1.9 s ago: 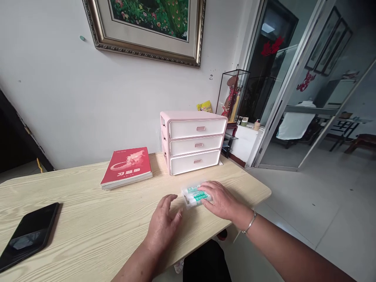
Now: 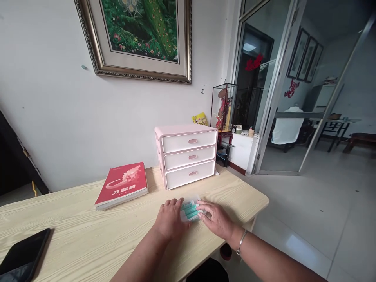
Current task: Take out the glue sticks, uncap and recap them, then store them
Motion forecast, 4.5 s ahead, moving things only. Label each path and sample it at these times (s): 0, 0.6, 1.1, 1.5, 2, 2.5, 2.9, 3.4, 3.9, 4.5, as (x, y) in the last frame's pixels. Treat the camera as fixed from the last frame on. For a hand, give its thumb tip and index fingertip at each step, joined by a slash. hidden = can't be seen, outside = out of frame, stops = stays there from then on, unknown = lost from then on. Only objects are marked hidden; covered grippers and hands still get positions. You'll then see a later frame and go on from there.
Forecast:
clear plastic box with hinged lid: (191, 210) (174, 218) (173, 218) (170, 211) (169, 185) (189, 177) (196, 185) (196, 186) hidden hidden
white drawer with pink handle: (192, 174) (192, 174) (191, 174) (196, 181) (203, 194) (205, 195) (206, 195) (204, 196) (196, 181) (191, 174)
green and white glue stick: (189, 205) (169, 213) (168, 213) (167, 206) hidden hidden hidden hidden hidden hidden
green and white glue stick: (190, 210) (173, 217) (172, 217) (170, 211) hidden hidden hidden hidden hidden hidden
green and white glue stick: (192, 215) (176, 222) (174, 222) (173, 215) hidden hidden hidden hidden hidden hidden
left hand: (188, 223)/(184, 201) (169, 230)/(166, 210) (166, 231)/(166, 211) (165, 225)/(162, 206) (168, 194)/(158, 180) (190, 184)/(184, 173) (193, 192)/(193, 182) (189, 178)/(186, 177) (123, 211)/(119, 210) (120, 217)/(119, 218)
right hand: (200, 213)/(195, 209) (193, 175)/(192, 178) (190, 169)/(189, 175) (196, 179)/(195, 184) (202, 193)/(201, 198) (204, 192)/(202, 199) (205, 193)/(202, 200) (204, 192)/(202, 199) (194, 177)/(194, 182) (189, 170)/(189, 177)

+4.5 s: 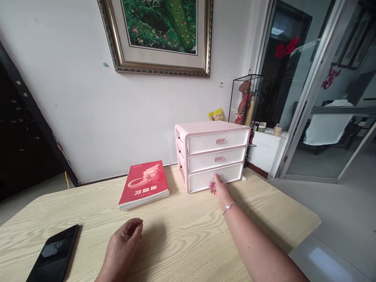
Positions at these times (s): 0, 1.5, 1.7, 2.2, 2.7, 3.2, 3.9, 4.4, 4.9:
left hand: (145, 224)/(143, 222) (106, 199)/(92, 152) (105, 198)/(91, 152) (109, 201)/(93, 151) (108, 203)/(92, 151) (108, 204)/(90, 151) (109, 202)/(93, 150) (110, 201)/(95, 151) (134, 186)/(134, 186)
right hand: (214, 174)/(214, 181) (161, 178)/(164, 141) (160, 178)/(163, 141) (166, 174)/(169, 139) (165, 175)/(168, 139) (164, 175)/(166, 140) (163, 177)/(165, 141) (162, 179)/(162, 142) (156, 193)/(151, 182)

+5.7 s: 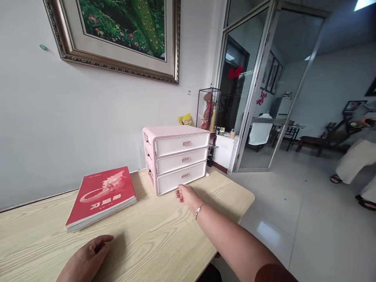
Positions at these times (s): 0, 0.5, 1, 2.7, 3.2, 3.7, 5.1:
clear plastic box with hinged lid: hidden hidden hidden (185, 183) (185, 183) (184, 184) (154, 265)
white drawer with pink handle: (183, 177) (183, 179) (184, 178) (195, 196) stops
right hand: (174, 187)/(173, 190) (187, 174)/(183, 178) (183, 172)/(181, 177) (190, 189)/(185, 179) unknown

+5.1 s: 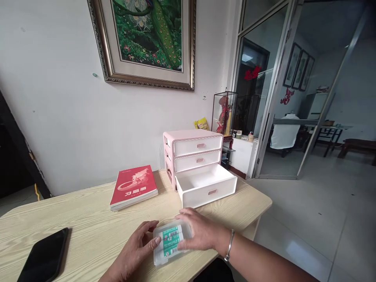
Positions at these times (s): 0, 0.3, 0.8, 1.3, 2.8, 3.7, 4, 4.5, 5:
clear plastic box with hinged lid: (172, 241) (173, 240) (172, 232) (172, 232) (179, 233) (175, 235) (175, 235) (177, 235) (177, 238)
white drawer with pink handle: (211, 193) (210, 193) (199, 178) stops
green and white glue stick: (170, 233) (171, 232) (170, 230) (171, 229) (176, 225) (173, 226) stops
green and white glue stick: (171, 240) (172, 240) (171, 238) (172, 236) (179, 230) (176, 232) (175, 232) (177, 231) (177, 235)
green and white glue stick: (172, 250) (173, 249) (173, 248) (173, 247) (181, 234) (178, 236) (178, 236) stops
left hand: (159, 235)/(160, 224) (160, 235)/(162, 226) (159, 236)/(163, 227) (159, 250)/(161, 221) (179, 244)/(173, 221) (175, 247)/(170, 223) (172, 252)/(171, 223) (171, 256)/(171, 224) (175, 251)/(171, 224)
right hand: (181, 249)/(175, 218) (207, 196)/(212, 196) (197, 178)/(201, 180) (194, 194)/(195, 193) (188, 228)/(190, 229) (188, 223)/(189, 228) (179, 246)/(176, 255) (174, 246)/(174, 254) unknown

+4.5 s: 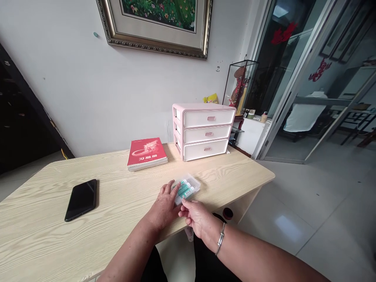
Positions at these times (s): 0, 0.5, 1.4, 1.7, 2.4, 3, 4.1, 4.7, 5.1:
clear plastic box with hinged lid: (186, 189) (186, 190) (197, 182) (197, 181) (198, 183) (207, 172) stops
green and white glue stick: (183, 185) (183, 187) (196, 178) (196, 177) (196, 176) (185, 166) (161, 170) (161, 171) (158, 169)
green and white glue stick: (185, 189) (185, 191) (197, 181) (197, 181) (197, 181) (197, 181) (169, 180) (168, 183) (162, 184)
green and white glue stick: (187, 193) (186, 194) (198, 186) (198, 186) (198, 186) (198, 186) hidden (200, 179) (201, 161)
left hand: (180, 205)/(180, 184) (183, 202)/(180, 184) (187, 162)/(187, 165) (188, 161)/(190, 162) (188, 164)/(189, 163) (188, 169)/(187, 164) (171, 169)/(166, 171) (170, 174)/(165, 174) (163, 175)/(161, 169)

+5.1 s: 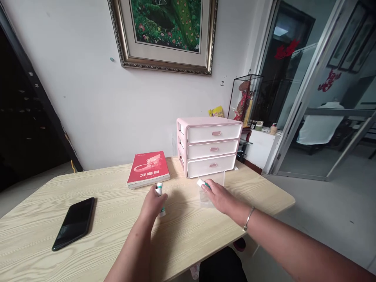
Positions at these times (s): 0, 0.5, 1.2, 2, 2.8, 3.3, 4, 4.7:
green and white glue stick: (159, 189) (156, 188) (151, 185) (148, 186) stops
green and white glue stick: (162, 206) (156, 199) (149, 190) (162, 198) (142, 192) (147, 195) (167, 195) (156, 230)
green and white glue stick: (205, 185) (162, 192) (143, 197) stops
left hand: (164, 195)/(162, 188) (156, 197)/(158, 186) (148, 193)/(148, 191) (166, 202)/(168, 195) (146, 194)/(148, 196) (145, 198)/(145, 193) (167, 198)/(164, 200) (157, 221)/(163, 234)
right hand: (202, 186)/(202, 189) (163, 199)/(164, 190) (173, 195)/(170, 194) (167, 185)/(168, 194) (183, 184)/(182, 182) (184, 200)/(181, 197) (188, 190)/(184, 188) (184, 187)/(179, 191)

